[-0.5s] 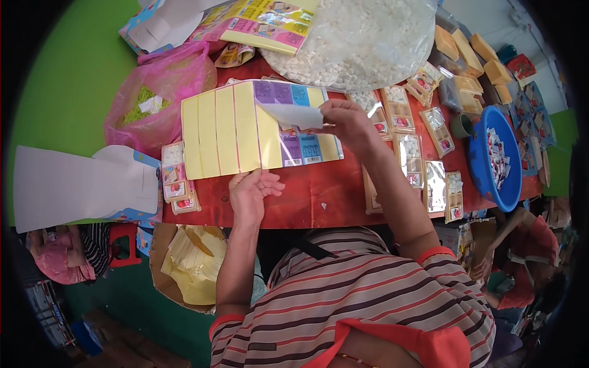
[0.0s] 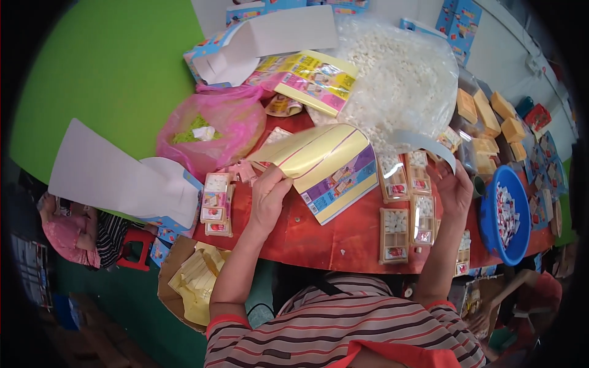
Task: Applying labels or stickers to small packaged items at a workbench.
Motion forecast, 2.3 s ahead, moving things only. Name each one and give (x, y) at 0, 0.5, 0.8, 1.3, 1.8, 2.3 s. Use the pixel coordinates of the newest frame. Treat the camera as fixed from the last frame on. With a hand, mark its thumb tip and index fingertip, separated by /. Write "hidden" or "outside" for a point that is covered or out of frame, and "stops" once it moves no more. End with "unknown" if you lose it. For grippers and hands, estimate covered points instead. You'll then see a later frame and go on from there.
yellow backing sheet with purple and blue stickers: (324, 164) (250, 86) (217, 100) (260, 151) (270, 164) (273, 141)
white-backed sticker strip: (426, 144) (452, 172) (415, 177) (389, 195) (386, 200) (387, 199)
left hand: (284, 178)/(292, 172) (199, 94)/(202, 90) (183, 118)/(177, 116) (307, 170)/(309, 157) (289, 137)/(290, 134) (279, 101)/(280, 99)
right hand: (461, 168)/(454, 157) (470, 187)/(467, 177) (449, 187)/(443, 184) (423, 203)/(416, 201) (415, 207)/(410, 208) (413, 205)/(407, 206)

